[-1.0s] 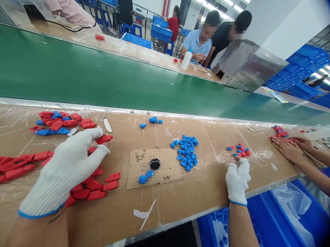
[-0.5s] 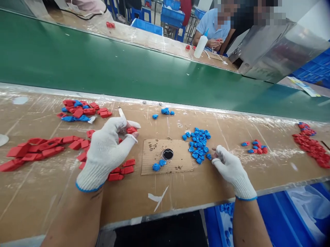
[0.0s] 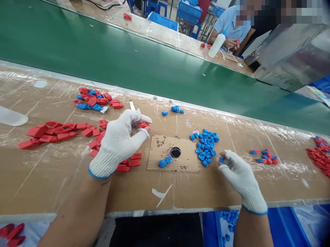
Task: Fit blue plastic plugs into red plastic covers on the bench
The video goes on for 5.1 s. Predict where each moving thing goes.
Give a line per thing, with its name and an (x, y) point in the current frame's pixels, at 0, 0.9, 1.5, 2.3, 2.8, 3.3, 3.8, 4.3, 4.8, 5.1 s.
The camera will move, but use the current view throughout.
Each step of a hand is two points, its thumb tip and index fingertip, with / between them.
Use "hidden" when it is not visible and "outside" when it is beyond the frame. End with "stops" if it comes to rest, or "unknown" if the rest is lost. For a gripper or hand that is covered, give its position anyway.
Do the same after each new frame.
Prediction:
red plastic cover: (143, 125) (148, 127) (159, 131) (167, 146) (174, 148) (230, 149) (223, 159) hidden hidden hidden
blue plastic plug: (222, 160) (179, 148) (193, 136) (178, 145) (181, 148) (244, 151) (228, 160) hidden hidden hidden
red plastic cover: hidden hidden hidden hidden hidden hidden hidden (142, 121) (150, 128) (153, 132)
left hand: (145, 127)/(145, 122) (144, 131)/(149, 130) (158, 134)/(160, 133) (168, 146)/(160, 152) (175, 152)/(166, 155) (162, 134)/(157, 142) (127, 129)/(131, 130) (143, 125)/(145, 117) (150, 131)/(153, 125) (153, 134)/(157, 128)
right hand: (220, 163)/(220, 160) (184, 148)/(189, 153) (192, 141)/(199, 137) (175, 150)/(182, 151) (181, 148)/(183, 159) (238, 150)/(220, 145) (220, 158)/(227, 162) (220, 150)/(217, 145) (217, 147)/(217, 148) (212, 148)/(210, 150)

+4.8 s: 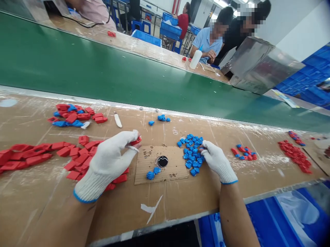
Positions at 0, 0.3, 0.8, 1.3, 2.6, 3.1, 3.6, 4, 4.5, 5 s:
red plastic cover: (136, 141) (139, 144) (141, 144) (143, 146) (163, 162) hidden hidden hidden hidden hidden
blue plastic plug: (200, 149) (193, 149) (163, 162) (170, 153) hidden hidden hidden hidden hidden hidden
red plastic cover: hidden hidden hidden hidden hidden hidden hidden (113, 134) (109, 130) (119, 132)
blue plastic plug: hidden hidden hidden hidden hidden hidden hidden hidden (210, 159) (197, 158)
left hand: (135, 143)/(139, 137) (138, 146)/(143, 140) (137, 146)/(145, 136) (138, 147)/(145, 144) (154, 162)/(159, 168) (148, 154)/(143, 156) (107, 144)/(112, 144) (108, 136)/(115, 133) (113, 129)/(105, 128) (126, 131)/(116, 126)
right hand: (203, 151)/(203, 152) (196, 154)/(194, 156) (172, 161)/(169, 166) (173, 154)/(177, 155) (168, 163)/(169, 174) unknown

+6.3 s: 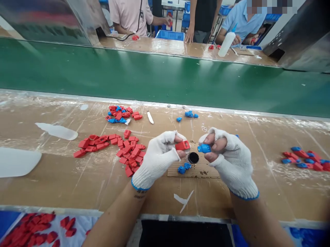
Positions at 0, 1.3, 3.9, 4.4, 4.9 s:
red plastic cover: (183, 145) (187, 153) hidden hidden hidden
blue plastic plug: (204, 148) (194, 154) hidden hidden hidden
blue plastic plug: hidden hidden hidden (224, 145) (201, 149)
left hand: (188, 152)/(180, 142) (187, 142)/(185, 154) (152, 144)/(156, 147) unknown
right hand: (203, 152)/(213, 154) (196, 155)/(202, 165) (251, 169)/(246, 168) (216, 150)/(219, 149) (208, 151)/(210, 156)

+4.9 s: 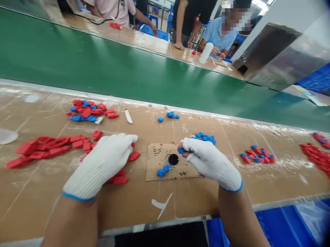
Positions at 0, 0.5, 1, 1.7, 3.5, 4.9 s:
red plastic cover: (133, 145) (129, 129) (144, 136) (156, 152) hidden hidden
blue plastic plug: (181, 150) (176, 157) (187, 145) (169, 152) hidden hidden
red plastic cover: (134, 156) (134, 156) hidden hidden (139, 145) (152, 145)
left hand: (126, 143)/(131, 143) (128, 132)/(133, 127) (146, 140)/(145, 131) (158, 154)/(147, 159) (138, 145)/(144, 142) (145, 147)/(156, 141)
right hand: (187, 152)/(189, 157) (181, 157)/(183, 161) (183, 149)/(181, 146) (168, 158)/(167, 150) (242, 165)/(240, 158) (181, 154)/(184, 147)

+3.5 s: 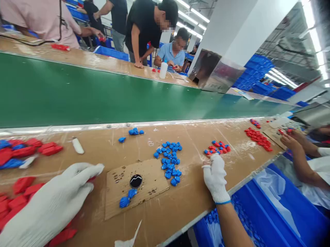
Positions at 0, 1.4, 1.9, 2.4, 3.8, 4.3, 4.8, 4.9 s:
red plastic cover: (92, 178) (103, 175) (117, 182) (116, 186) (112, 196) (185, 156) hidden hidden
blue plastic plug: hidden (137, 171) (128, 176) (121, 182) (122, 196) (193, 157) hidden hidden
left hand: (89, 179)/(99, 172) (96, 180)/(110, 168) (119, 185)/(118, 183) (118, 183)/(101, 202) (109, 204)/(114, 197) (68, 184)/(70, 177) (43, 198)/(50, 188) (48, 195)/(56, 181)
right hand: (205, 161)/(203, 155) (141, 173)/(141, 165) (130, 180)/(141, 172) (122, 189)/(136, 176) (114, 207)/(127, 207) (179, 154)/(175, 159) (191, 144)/(192, 142) (188, 144)/(188, 142)

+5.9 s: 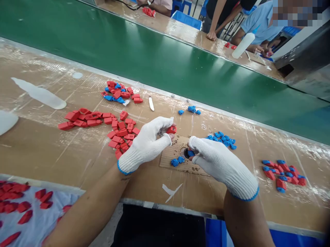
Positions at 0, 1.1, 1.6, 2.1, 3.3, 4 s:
red plastic cover: (171, 129) (188, 146) (191, 148) (194, 152) hidden hidden
blue plastic plug: (190, 153) (209, 148) (201, 150) (199, 154) hidden hidden
left hand: (172, 136)/(175, 128) (187, 150)/(190, 146) (190, 153)/(189, 148) (188, 148)/(188, 160) (115, 88)/(125, 105) unknown
right hand: (199, 155)/(197, 156) (202, 151)/(218, 146) (196, 155)/(206, 145) (196, 155)/(203, 158) unknown

